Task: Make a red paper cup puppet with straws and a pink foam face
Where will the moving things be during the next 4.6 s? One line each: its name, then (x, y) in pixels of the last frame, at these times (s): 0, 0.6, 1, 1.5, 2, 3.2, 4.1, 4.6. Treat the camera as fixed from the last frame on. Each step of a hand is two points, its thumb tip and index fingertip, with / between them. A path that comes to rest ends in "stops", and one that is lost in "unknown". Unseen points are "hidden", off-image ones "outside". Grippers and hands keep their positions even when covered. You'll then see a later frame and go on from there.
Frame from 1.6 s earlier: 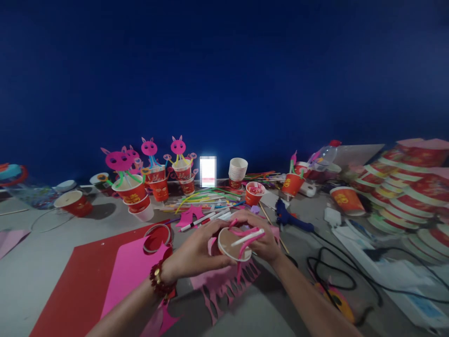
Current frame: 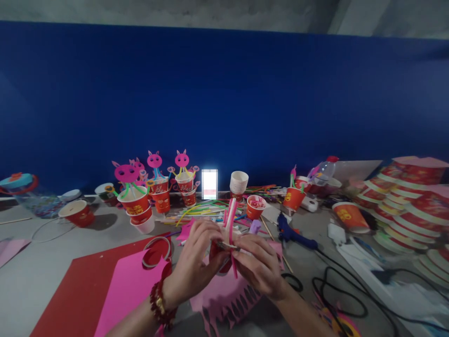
left hand: (225, 249)/(226, 243) (226, 250)/(225, 253) (226, 250)/(225, 256) (224, 249)/(225, 253) (222, 244)/(219, 243) (220, 245)/(215, 234) (220, 250)/(226, 250) (222, 251)/(232, 250)
right hand: (239, 261)/(232, 256) (238, 261)/(232, 254) (238, 258)/(231, 255) (238, 258)/(232, 251) (238, 262)/(231, 258) (234, 259)/(226, 258) (233, 254)/(231, 254) (235, 254)/(233, 258)

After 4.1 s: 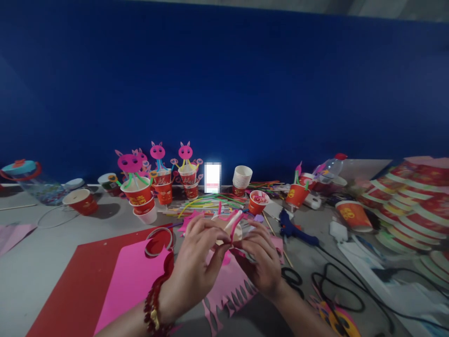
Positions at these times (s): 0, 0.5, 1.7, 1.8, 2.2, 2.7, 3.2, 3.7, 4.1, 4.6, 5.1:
red paper cup with pink straws: (226, 239) (230, 237) (221, 244) (221, 245) (218, 249) (221, 248) (224, 250) (227, 250) (221, 243) stops
blue hot glue gun: (292, 229) (292, 229) (292, 229) (292, 229) (292, 229) (291, 225) (291, 223) (318, 234) (274, 265) (272, 267) (272, 268)
left hand: (224, 243)/(231, 243) (226, 244)/(236, 243) (214, 253)/(218, 254) (212, 253)/(217, 255) (212, 259)/(217, 265) (215, 258)/(218, 262) (217, 259)/(221, 265) (222, 258)/(226, 263) (219, 252)/(221, 255) stops
right hand: (236, 247)/(234, 247) (238, 247)/(236, 251) (228, 258)/(227, 259) (227, 259)/(227, 261) (227, 268)/(229, 270) (291, 232)/(285, 222) (299, 233)/(293, 223) (310, 244)/(297, 247) (265, 272)/(264, 274) (262, 272)/(268, 278) (261, 271)/(271, 278)

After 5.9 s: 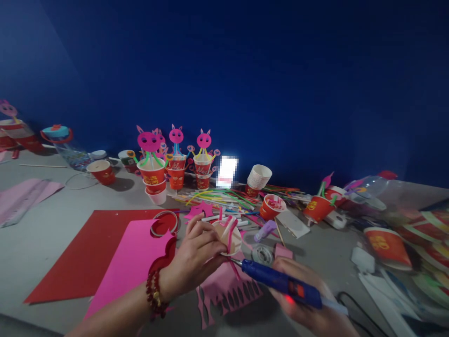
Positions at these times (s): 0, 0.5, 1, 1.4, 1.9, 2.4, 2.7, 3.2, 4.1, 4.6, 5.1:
red paper cup with pink straws: (229, 242) (228, 240) (228, 242) (229, 246) (232, 252) stops
blue hot glue gun: (282, 283) (284, 283) (345, 235) (303, 235) (302, 248) stops
left hand: (227, 252)/(228, 253) (227, 251)/(228, 253) (225, 251)/(228, 255) (224, 255)/(227, 261) (230, 262)/(231, 264) (231, 263)/(231, 264) (231, 263)/(236, 266) (230, 261)/(234, 265) (228, 259)/(231, 265) stops
right hand: (272, 287)/(280, 293) (274, 287)/(282, 295) (326, 239)/(319, 249) (307, 247)/(304, 237) (288, 258)/(284, 242) (238, 270)/(236, 265) stops

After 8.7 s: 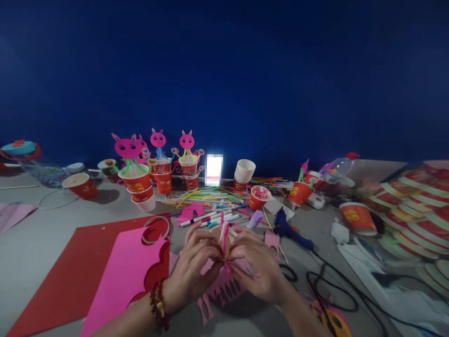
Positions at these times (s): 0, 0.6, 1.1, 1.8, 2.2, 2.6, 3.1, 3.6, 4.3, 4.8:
red paper cup with pink straws: (224, 246) (225, 249) (228, 262) (224, 249) (225, 250) (225, 252) (228, 267) (227, 290) (227, 282) (226, 282)
left hand: (217, 257)/(222, 262) (219, 258)/(221, 261) (219, 257)/(214, 256) (217, 262)/(224, 266) (219, 266)/(224, 270) (219, 267)/(224, 271) (216, 259)/(212, 258) (214, 266)/(213, 259) (214, 262)/(212, 255) (209, 260)/(208, 255)
right hand: (229, 262)/(227, 263) (233, 267)/(231, 256) (250, 241)/(248, 241) (229, 268)/(226, 266) (231, 271)/(227, 272) (231, 272)/(229, 273) (255, 256)/(248, 225) (232, 295)/(232, 225) (225, 283)/(224, 258) (258, 272)/(249, 210)

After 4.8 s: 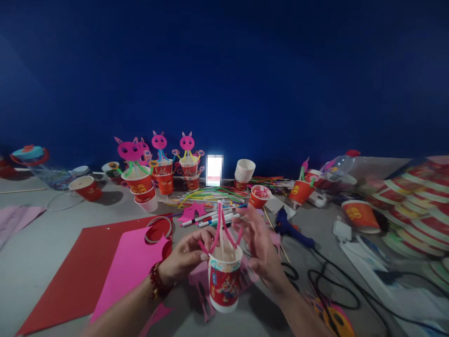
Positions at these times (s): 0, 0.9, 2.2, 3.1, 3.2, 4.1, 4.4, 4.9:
red paper cup with pink straws: (225, 278) (220, 268) (225, 261) (222, 252) (218, 247) (211, 248) (215, 253) (213, 252)
left hand: (209, 257)/(208, 252) (207, 251)/(205, 246) (207, 236)/(212, 235) (232, 266)/(215, 221) (227, 256)/(214, 219) (221, 257)/(213, 223) (224, 261)/(222, 230) (222, 259)/(222, 233)
right hand: (256, 267)/(248, 209) (233, 265)/(226, 219) (221, 274)/(239, 223) (216, 263)/(235, 226) (215, 262)/(232, 227) (247, 237)/(240, 228) (245, 236)/(244, 245) (244, 236)/(239, 241)

